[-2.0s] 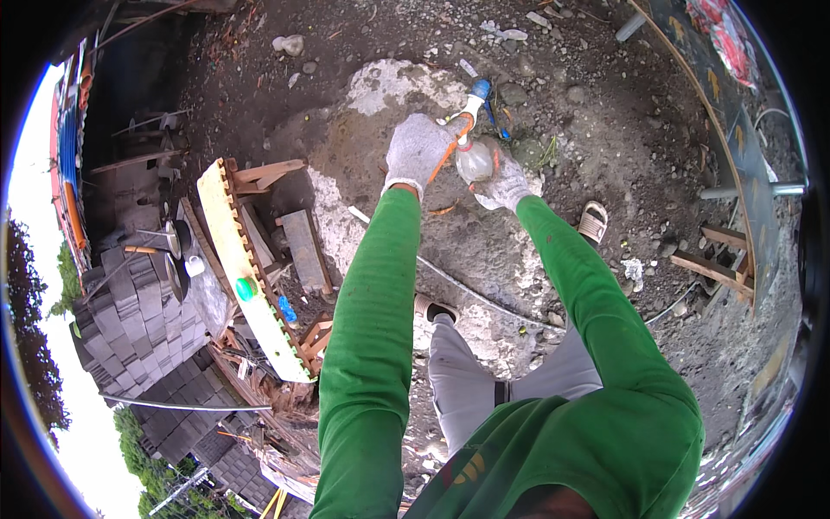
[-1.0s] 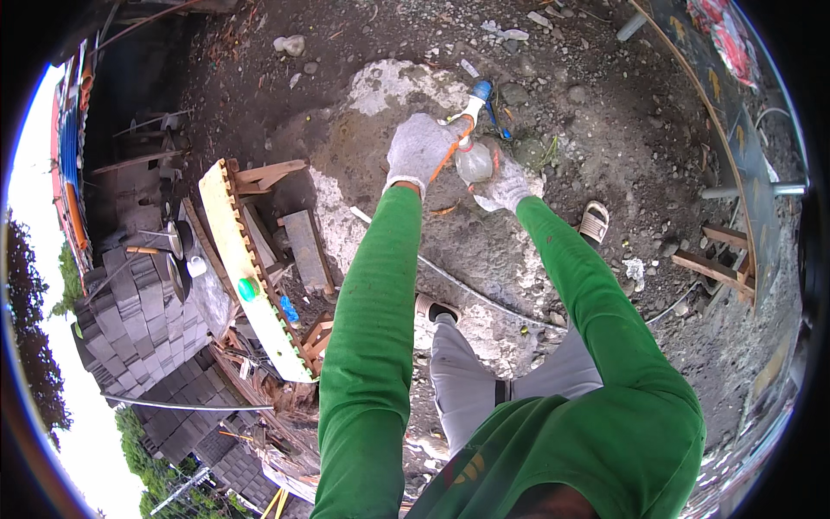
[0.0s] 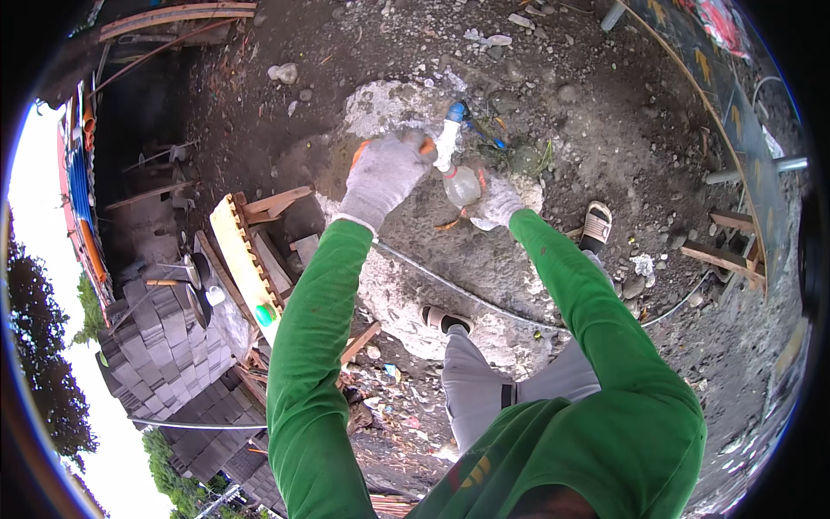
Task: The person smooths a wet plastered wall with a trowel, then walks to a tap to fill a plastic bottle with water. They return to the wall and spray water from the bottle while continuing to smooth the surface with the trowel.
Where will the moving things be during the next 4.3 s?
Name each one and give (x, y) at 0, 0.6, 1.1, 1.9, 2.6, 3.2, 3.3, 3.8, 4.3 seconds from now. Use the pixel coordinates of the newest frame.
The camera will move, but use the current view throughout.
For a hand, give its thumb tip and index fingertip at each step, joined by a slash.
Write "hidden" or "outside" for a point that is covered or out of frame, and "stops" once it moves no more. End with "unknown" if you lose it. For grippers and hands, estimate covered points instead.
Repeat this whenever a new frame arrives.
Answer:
clear plastic bottle: (463, 188) (468, 201) (407, 231) (174, 134) outside hidden hidden hidden hidden
left hand: (417, 166)/(419, 148) (425, 180)/(416, 169) (321, 243)/(320, 231) (159, 116)/(162, 117) outside unknown
right hand: (465, 213)/(474, 173) (465, 228)/(472, 176) (401, 252)/(404, 197) (182, 155)/(188, 121) outside unknown

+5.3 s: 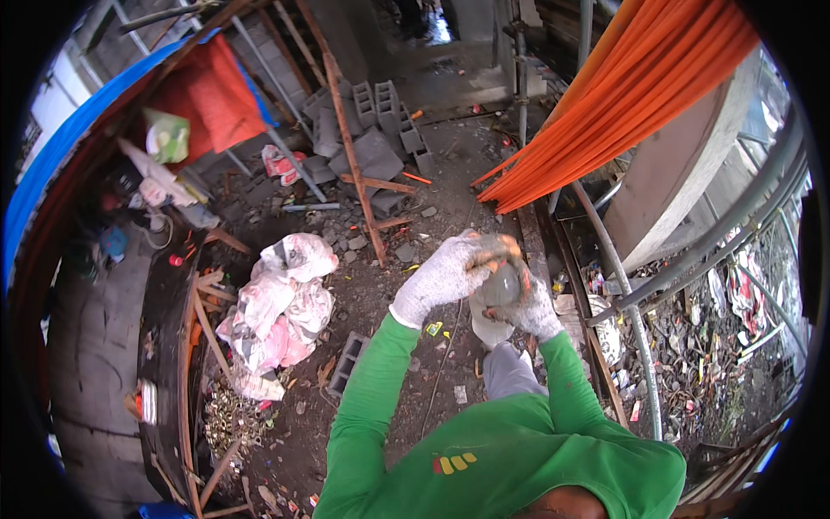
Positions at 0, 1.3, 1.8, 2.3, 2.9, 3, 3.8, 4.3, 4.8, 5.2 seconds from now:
clear plastic bottle: (497, 296) (409, 106) (418, 92) (445, 48) (419, 27) (417, 24) (395, 20) (374, 45) (383, 56) (384, 63)
small dark bottle cap: hidden hidden hidden (442, 28) (409, 7) (407, 5) (375, 14) (355, 48) (365, 63) (367, 71)
left hand: (503, 273)/(509, 245) (403, 71)/(400, 72) (423, 69)/(426, 69) (442, 28)/(445, 28) (409, 6)/(413, 5) (406, 5)/(408, 4) (378, 12)/(378, 16) (366, 39)/(368, 47) (373, 54)/(379, 60) (379, 64)/(385, 70)
right hand: (489, 314)/(509, 256) (420, 113)/(433, 90) (426, 100)/(432, 85) (457, 55)/(462, 48) (435, 30)/(439, 31) (430, 29)/(433, 32) (414, 29)/(409, 29) (381, 43)/(377, 48) (388, 53)/(388, 58) (389, 56)/(384, 61)

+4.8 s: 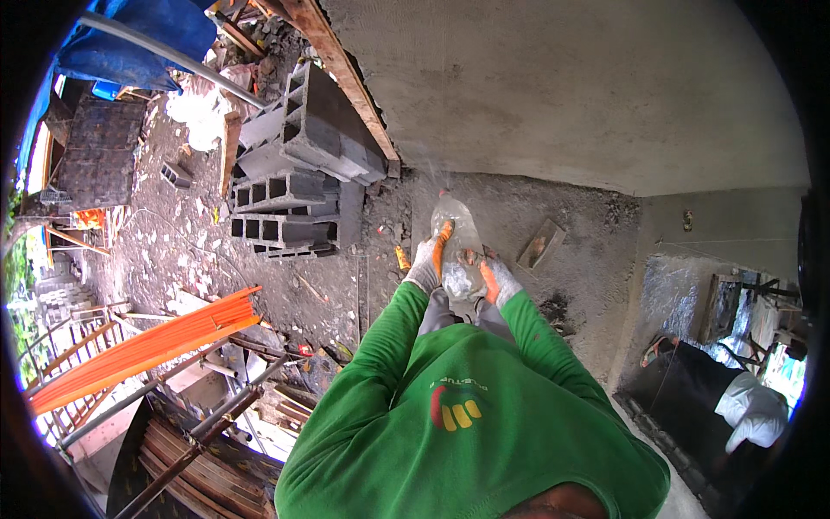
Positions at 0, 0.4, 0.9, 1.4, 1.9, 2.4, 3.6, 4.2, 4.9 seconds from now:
clear plastic bottle: (456, 247) (451, 242) (469, 240) (502, 247) (571, 245) (536, 234) (623, 236) (656, 264) (599, 260)
small dark bottle cap: (445, 192) (442, 193) (470, 196) (496, 187) (578, 176) (520, 143) (658, 162) (672, 211) (598, 207)
left hand: (445, 223)/(449, 233) (437, 229)/(445, 237) (463, 229)/(464, 238) (495, 239)/(490, 240) (567, 239)/(556, 233) (540, 235)/(532, 223) (638, 228)/(625, 219) (664, 247)/(653, 242) (599, 242)/(596, 245)
right hand: (471, 263)/(462, 257) (459, 262)/(471, 244) (474, 257)/(484, 249) (508, 279)/(520, 261) (573, 285)/(586, 258) (546, 279)/(563, 237) (612, 275)/(622, 255) (668, 281)/(660, 265) (614, 273)/(607, 261)

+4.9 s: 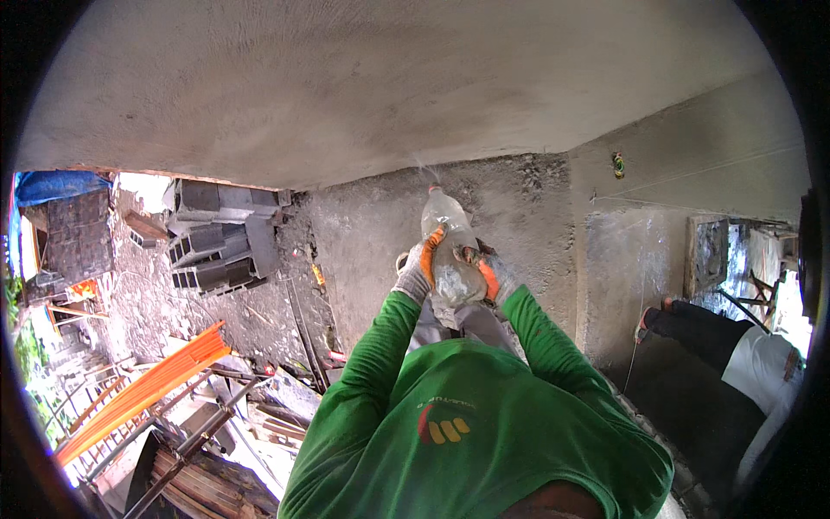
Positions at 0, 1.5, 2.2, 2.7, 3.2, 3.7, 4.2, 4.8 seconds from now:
clear plastic bottle: (450, 249) (477, 235) (459, 237) (425, 220) (413, 210) (519, 183) (513, 189) (493, 210)
small dark bottle cap: (434, 189) (484, 182) (459, 185) (410, 145) (380, 103) (548, 68) (563, 104) (514, 154)
left hand: (441, 229)/(451, 231) (478, 222)/(475, 222) (454, 231)/(452, 226) (413, 215)/(418, 209) (395, 215)/(398, 196) (509, 202)/(512, 171) (489, 157)/(506, 153) (496, 202)/(501, 204)
right hand: (471, 261)/(463, 248) (491, 254)/(478, 247) (472, 246)/(458, 246) (453, 237)/(447, 220) (468, 239)/(460, 208) (547, 235)/(535, 203) (512, 241)/(526, 209) (491, 227)/(506, 215)

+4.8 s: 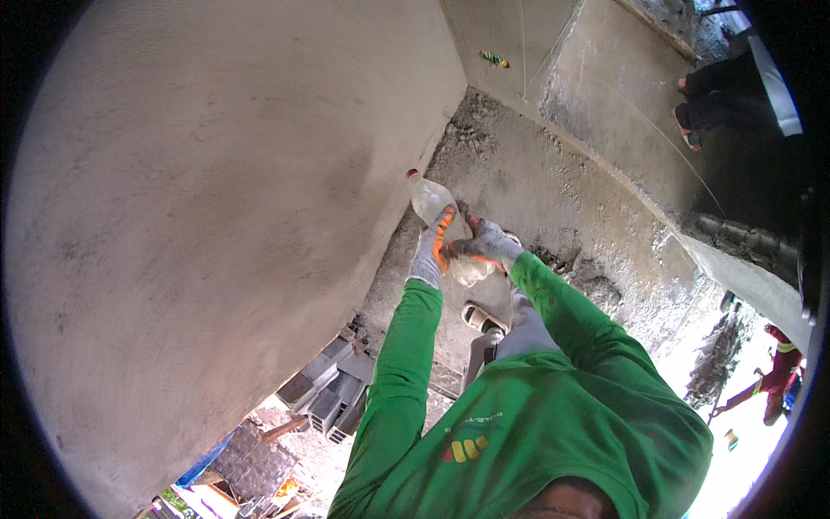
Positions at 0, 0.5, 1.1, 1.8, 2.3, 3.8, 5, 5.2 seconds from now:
clear plastic bottle: (447, 226) (397, 262) (416, 305) (425, 305) (443, 261) (402, 361) (410, 340) (390, 358)
small dark bottle cap: (412, 174) (378, 233) (394, 262) (400, 267) (422, 220) (360, 350) (373, 330) (354, 350)
left hand: (444, 217)/(452, 209) (390, 279)/(390, 266) (410, 298)/(416, 296) (420, 303)/(424, 298) (436, 257)/(439, 253) (405, 360)/(398, 351) (401, 347)/(404, 341) (382, 365)/(386, 358)
right hand: (452, 246)/(458, 218) (416, 280)/(421, 263) (422, 315)/(430, 304) (428, 306)/(431, 302) (451, 257)/(452, 252) (418, 359)/(413, 353) (428, 339)/(424, 319) (403, 358)/(400, 344)

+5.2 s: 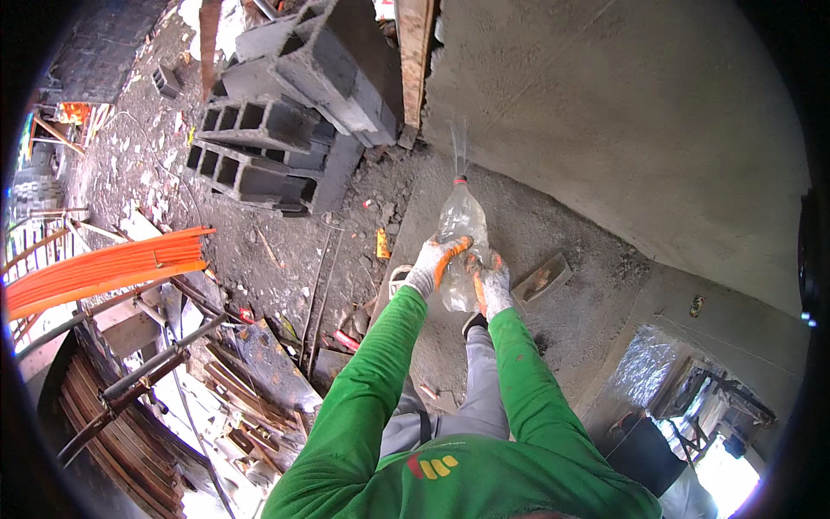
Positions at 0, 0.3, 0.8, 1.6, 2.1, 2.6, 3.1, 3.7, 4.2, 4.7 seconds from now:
clear plastic bottle: (463, 243) (446, 249) (439, 237) outside outside hidden hidden hidden hidden hidden
small dark bottle cap: (460, 179) (451, 187) (455, 145) hidden hidden hidden hidden hidden hidden hidden
left hand: (467, 239)/(464, 237) (448, 246)/(445, 239) (454, 243)/(432, 223) outside unknown
right hand: (470, 264)/(480, 249) (456, 262)/(457, 254) (454, 266)/(456, 246) (460, 50)/(439, 7) (685, 85)/outside unknown

